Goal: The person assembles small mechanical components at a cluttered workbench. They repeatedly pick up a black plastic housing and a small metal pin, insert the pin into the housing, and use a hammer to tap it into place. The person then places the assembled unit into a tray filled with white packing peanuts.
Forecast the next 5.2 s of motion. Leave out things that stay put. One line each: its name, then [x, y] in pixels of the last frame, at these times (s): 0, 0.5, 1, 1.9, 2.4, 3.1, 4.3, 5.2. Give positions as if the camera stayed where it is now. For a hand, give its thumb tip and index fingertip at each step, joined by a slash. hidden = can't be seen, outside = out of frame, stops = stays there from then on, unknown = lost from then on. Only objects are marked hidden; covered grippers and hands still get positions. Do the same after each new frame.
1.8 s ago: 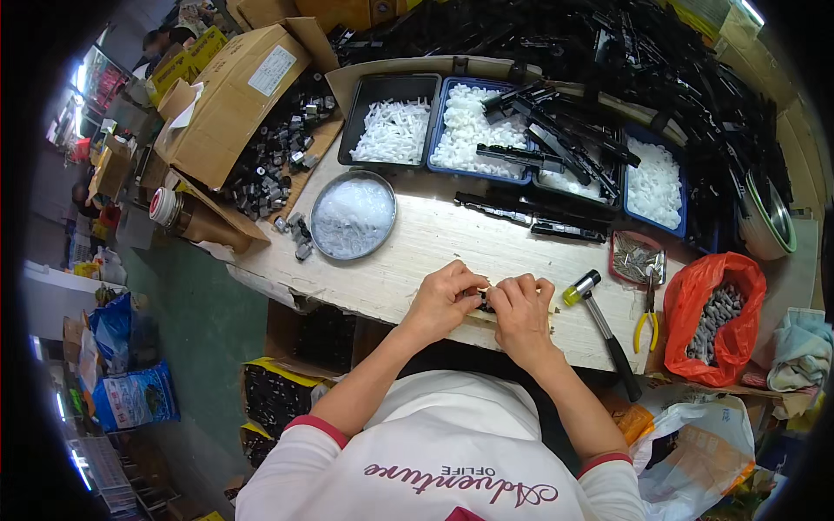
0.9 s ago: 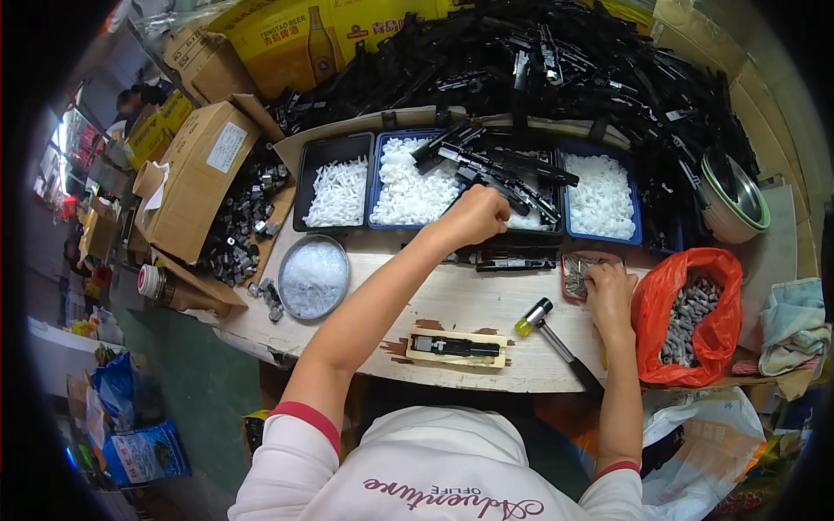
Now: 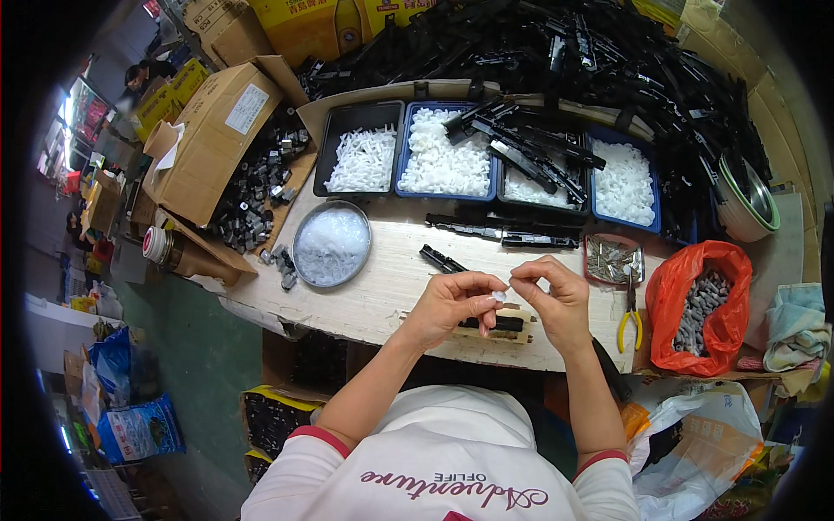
small white plastic piece: hidden hidden hidden hidden hidden [602, 203] [489, 299] hidden
left hand: [494, 298]/[506, 288] [484, 301]/[491, 292] [472, 320]/[473, 297] [486, 320]/[487, 306] [597, 205]/[597, 199] [603, 204]/[601, 208] [480, 301]/[486, 299] [475, 327]/[474, 322]
right hand: [514, 287]/[514, 275] [500, 293]/[500, 282] [493, 320]/[495, 315] [573, 288]/[572, 281] [598, 271]/[597, 263] [618, 257]/[619, 249] [506, 306]/[504, 297] [491, 325]/[491, 323]

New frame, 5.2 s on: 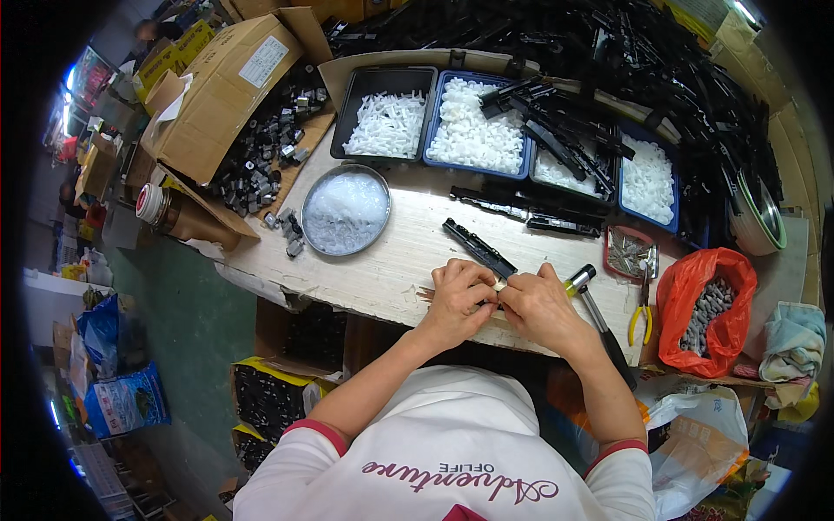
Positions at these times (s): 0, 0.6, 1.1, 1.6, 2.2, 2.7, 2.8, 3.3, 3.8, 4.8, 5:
slim gray plastic piece: hidden hidden hidden hidden hidden [683, 282] [641, 277] [516, 278] [511, 288] [522, 304] [520, 305]
left hand: [492, 308]/[491, 303] [499, 310]/[503, 302] [414, 140]/[411, 133] [392, 108]/[390, 108] [360, 215]/[359, 209] [366, 224]/[366, 216] [369, 227]/[369, 216] [471, 278]/[471, 268] [485, 291]/[488, 283] [496, 308]/[501, 287] [496, 308]/[501, 289]
right hand: [508, 308]/[509, 305] [716, 300]/[723, 291] [699, 296]/[706, 283] [714, 293]/[713, 290] [721, 295]/[725, 285] [677, 289]/[682, 276] [643, 289]/[648, 275] [515, 290]/[522, 273] [511, 300]/[516, 281] [538, 311]/[537, 301] [536, 312]/[536, 302]

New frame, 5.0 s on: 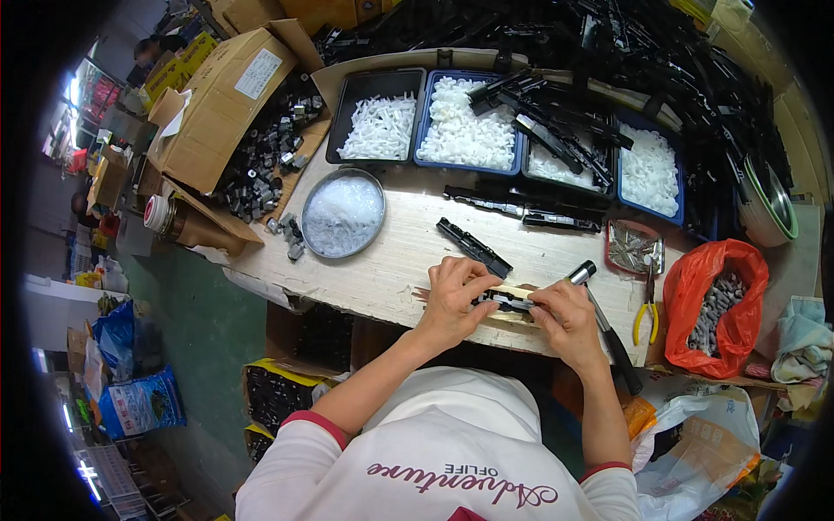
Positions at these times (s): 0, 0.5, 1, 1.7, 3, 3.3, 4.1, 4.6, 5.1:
small mallet with yellow tip and black handle: [603, 327] [603, 327] [603, 327] [603, 327] [580, 343] [579, 350] [548, 311] [545, 315] [599, 316]
long black plastic housing: [506, 302] [506, 302] [506, 302] [506, 302] [506, 302] [506, 302] [506, 302] [506, 302] [490, 275]
black plastic housing cover: [562, 221] [562, 221] [562, 221] [518, 281] [500, 297] [500, 297] [485, 296] [485, 296] [490, 274]
left hand: [494, 307]/[498, 288] [489, 308]/[496, 305] [487, 310]/[494, 306] [466, 310]/[465, 291] [453, 310]/[501, 305] [457, 310]/[500, 306] [460, 302]/[462, 251] [455, 318]/[451, 262] [479, 291]/[490, 258]
right hand: [535, 311]/[534, 300] [540, 323]/[529, 313] [552, 276]/[546, 263] [513, 301]/[521, 275] [559, 329]/[560, 310] [544, 332]/[555, 329] [502, 287]/[516, 289] [503, 291]/[515, 291] [626, 305]/[638, 297]

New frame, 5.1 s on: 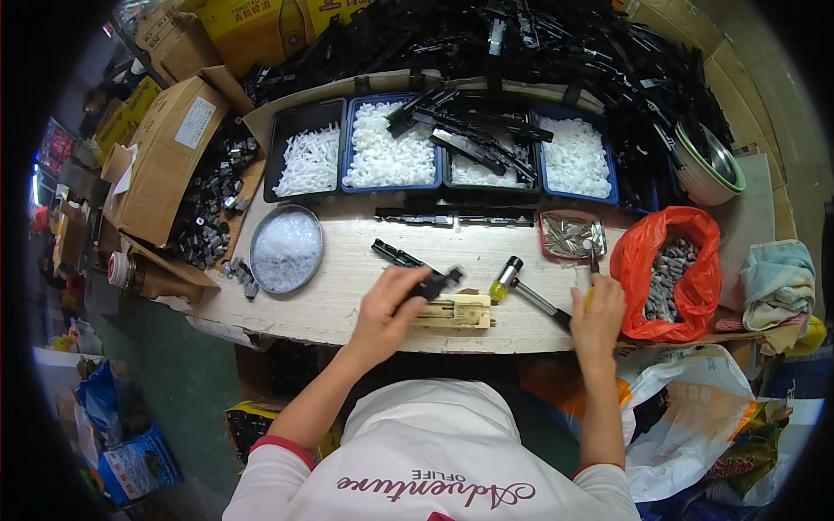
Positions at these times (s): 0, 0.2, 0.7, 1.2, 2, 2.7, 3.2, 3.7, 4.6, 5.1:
yellow-handled pliers: [594, 276] [600, 283] [464, 323] [451, 332] [588, 278] [586, 285] stops
long black plastic housing: [429, 287] [406, 294] [395, 315] [396, 323] hidden hidden hidden hidden hidden hidden
long black plastic housing: [405, 260] [405, 260] [405, 260] [405, 260] [405, 260] [407, 257] [409, 282] [443, 305] [430, 309] [434, 310]
black plastic housing cover: [429, 285] [408, 292] [405, 310] [409, 319] hidden hidden hidden hidden hidden hidden
small gray square cap: hidden hidden hidden hidden hidden [244, 305] [295, 303] [370, 302] [409, 307] [408, 308]
left hand: [422, 303]/[426, 270] [404, 284]/[407, 252] [420, 312]/[425, 291] [422, 321]/[417, 303] [265, 318]/[253, 306] [255, 305]/[247, 296] [306, 310]/[298, 295] [379, 314]/[373, 295] [408, 308]/[405, 295] [409, 263]/[405, 259]
right hand: [575, 292]/[586, 282] [594, 293]/[604, 292] [469, 338]/[478, 327] [453, 348]/[468, 339] [578, 284]/[590, 288] [430, 276]/[421, 271] [411, 302]/[394, 294] [421, 337]/[411, 304] [441, 307]/[433, 295] [536, 255]/[537, 246]

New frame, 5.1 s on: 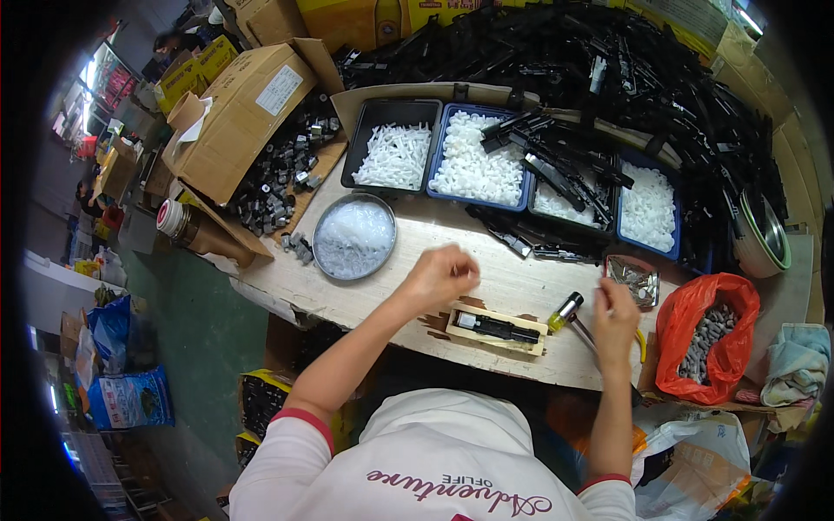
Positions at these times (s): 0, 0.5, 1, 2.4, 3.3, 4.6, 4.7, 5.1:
small white plastic piece: hidden hidden [495, 201] [503, 302] hidden hidden hidden hidden
left hand: [476, 277]/[473, 272] [502, 198]/[497, 195] [492, 204]/[496, 198] [504, 309]/[510, 281] [476, 320]/[484, 301] [549, 196]/[551, 195] [553, 196]/[553, 193] [557, 214]/[561, 206]
right hand: [595, 294]/[597, 286] [621, 285]/[620, 282] [621, 278]/[620, 273] [509, 298]/[508, 292] [494, 323]/[495, 319] [621, 281]/[621, 276] [623, 280]/[624, 275] [611, 262]/[610, 267]

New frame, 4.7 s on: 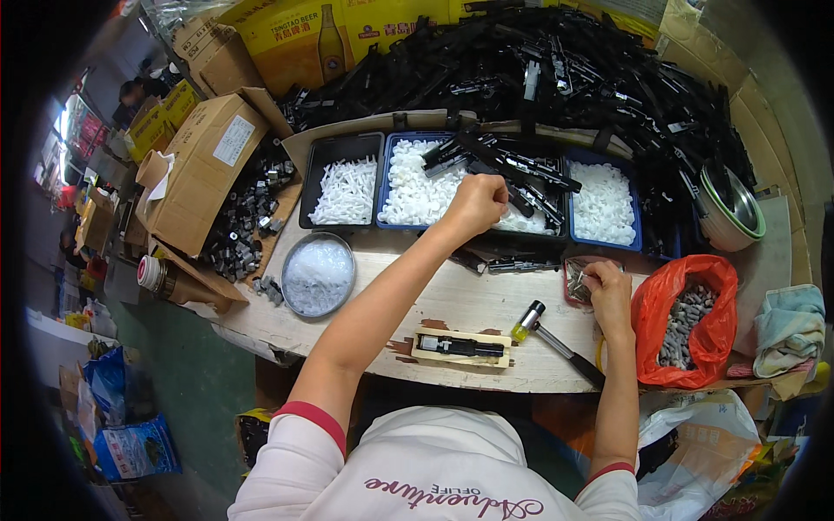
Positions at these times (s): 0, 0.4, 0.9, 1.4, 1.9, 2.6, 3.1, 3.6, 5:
small white plastic piece: hidden [512, 223] [488, 318] [477, 329] hidden hidden hidden hidden hidden
small white plastic piece: hidden hidden hidden hidden hidden hidden hidden [594, 220] [482, 329]
left hand: [503, 208]/[502, 205] [505, 227]/[508, 218] [480, 320]/[483, 314] [466, 328]/[470, 322] [448, 351]/[455, 332] [493, 324]/[492, 311] [596, 231]/[592, 222] [590, 220]/[594, 225] [469, 328]/[482, 327]
right hand: [587, 278]/[588, 274] [569, 265]/[568, 270] [495, 291]/[498, 301] [477, 314]/[478, 314] [470, 349]/[468, 345] [530, 325]/[530, 317] [576, 291]/[574, 286] [587, 286]/[586, 281] [488, 325]/[485, 321]

